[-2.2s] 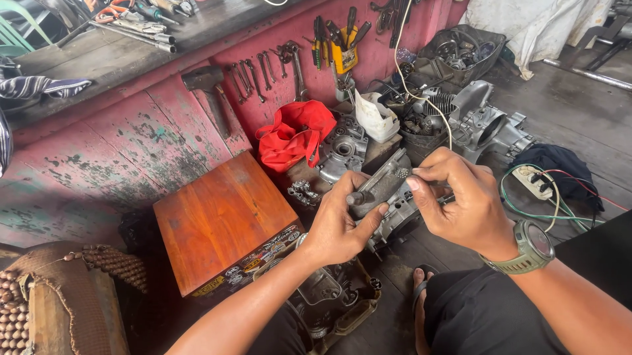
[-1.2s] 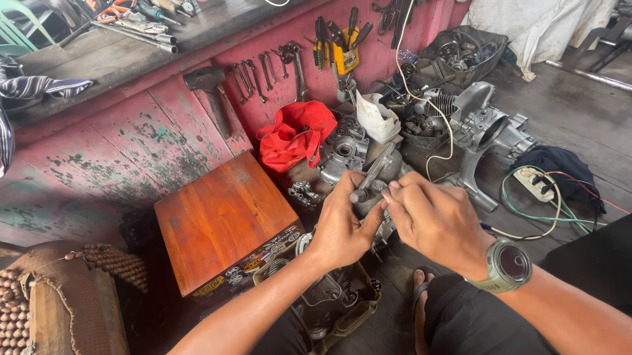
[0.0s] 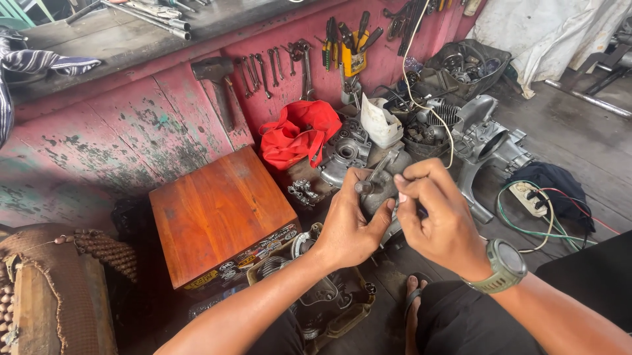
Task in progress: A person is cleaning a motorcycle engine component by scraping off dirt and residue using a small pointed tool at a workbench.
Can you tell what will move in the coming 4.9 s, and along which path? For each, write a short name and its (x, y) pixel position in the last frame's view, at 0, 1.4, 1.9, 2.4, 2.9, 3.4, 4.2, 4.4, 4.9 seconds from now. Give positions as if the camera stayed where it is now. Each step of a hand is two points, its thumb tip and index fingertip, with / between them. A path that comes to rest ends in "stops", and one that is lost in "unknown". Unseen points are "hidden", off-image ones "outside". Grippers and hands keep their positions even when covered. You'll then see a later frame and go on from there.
grey metal engine cover: (381, 181) (385, 179) (386, 178) (386, 181) (387, 181) (392, 176) (390, 187) (389, 188) (389, 195)
small wire brush with blue handle: hidden (391, 180) (390, 181) (395, 179) (412, 170) (431, 159) (451, 154) (444, 160) (430, 177)
left hand: (389, 203)/(378, 192) (389, 202)/(374, 197) (388, 205)/(374, 200) (390, 205)/(375, 199) (390, 208)/(376, 200) (387, 194)/(373, 183) (371, 201)/(362, 187) (373, 192)/(364, 182) (375, 196)/(362, 192)
right hand: (401, 187)/(402, 195) (402, 193)/(403, 199) (407, 193)/(402, 200) (409, 194)/(408, 202) (412, 184)/(414, 196) (446, 169)/(437, 168) (459, 162)/(459, 153) (452, 164)/(449, 159) (443, 174)/(436, 177)

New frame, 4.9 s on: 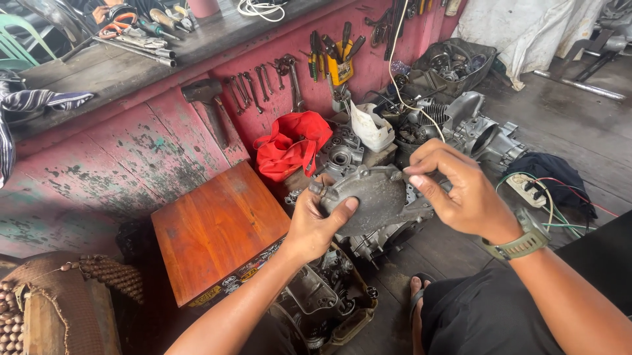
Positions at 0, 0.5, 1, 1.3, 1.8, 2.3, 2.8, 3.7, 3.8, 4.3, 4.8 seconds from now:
grey metal engine cover: (368, 196) (371, 204) (367, 201) (367, 203) (374, 201) (371, 200) (386, 200) (385, 198) (383, 193) (375, 191) (373, 187)
small wire brush with blue handle: (403, 177) (397, 185) (412, 175) (423, 169) (441, 158) (422, 177) (428, 177) (468, 151) (457, 149) (441, 181) (441, 175)
left hand: (354, 199)/(343, 195) (367, 206)/(353, 204) (368, 213)/(347, 211) (369, 214)/(347, 212) (363, 213)/(338, 210) (343, 208)/(325, 202) (366, 221)/(366, 197) (374, 216)/(362, 212) (373, 214)/(361, 212) stops
right hand: (415, 172)/(408, 176) (406, 180)/(402, 186) (398, 197)/(397, 204) (401, 199)/(400, 205) (450, 158)/(447, 152) (413, 183)/(400, 168) (443, 178)/(410, 177) (477, 159)/(489, 142) (470, 158)/(473, 146) (406, 184)/(407, 185) (410, 170)/(412, 175)

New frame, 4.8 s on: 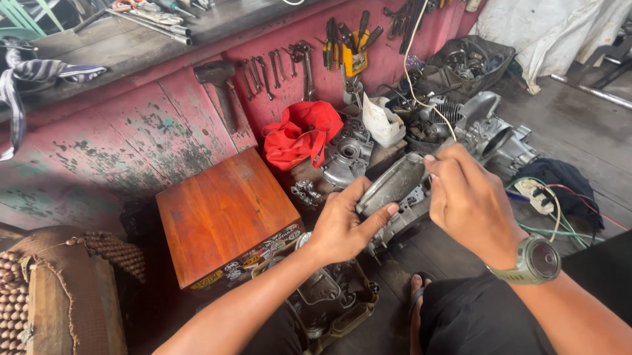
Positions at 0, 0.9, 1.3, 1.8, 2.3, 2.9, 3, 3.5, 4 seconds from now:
grey metal engine cover: (393, 184) (382, 191) (376, 192) (388, 188) (398, 187) (389, 184) (389, 184) (374, 175) (383, 177)
small wire brush with blue handle: (464, 177) hidden hidden (456, 141) (462, 151) (455, 158) (455, 157) (460, 146) (413, 166)
left hand: (391, 208)/(375, 212) (386, 212)/(371, 207) (386, 209)/(352, 210) (393, 210)/(358, 209) (403, 223)/(386, 181) (396, 218)/(372, 214) (394, 215)/(382, 192) (380, 204)/(370, 177) (387, 211)/(378, 186)
right hand: (433, 169)/(434, 175) (414, 187)/(419, 195) (399, 200)/(404, 198) (439, 154)/(459, 140) (430, 151)/(438, 138) (443, 133)/(446, 130) (444, 132)/(446, 130) (463, 147)/(480, 128) (415, 175)/(428, 176)

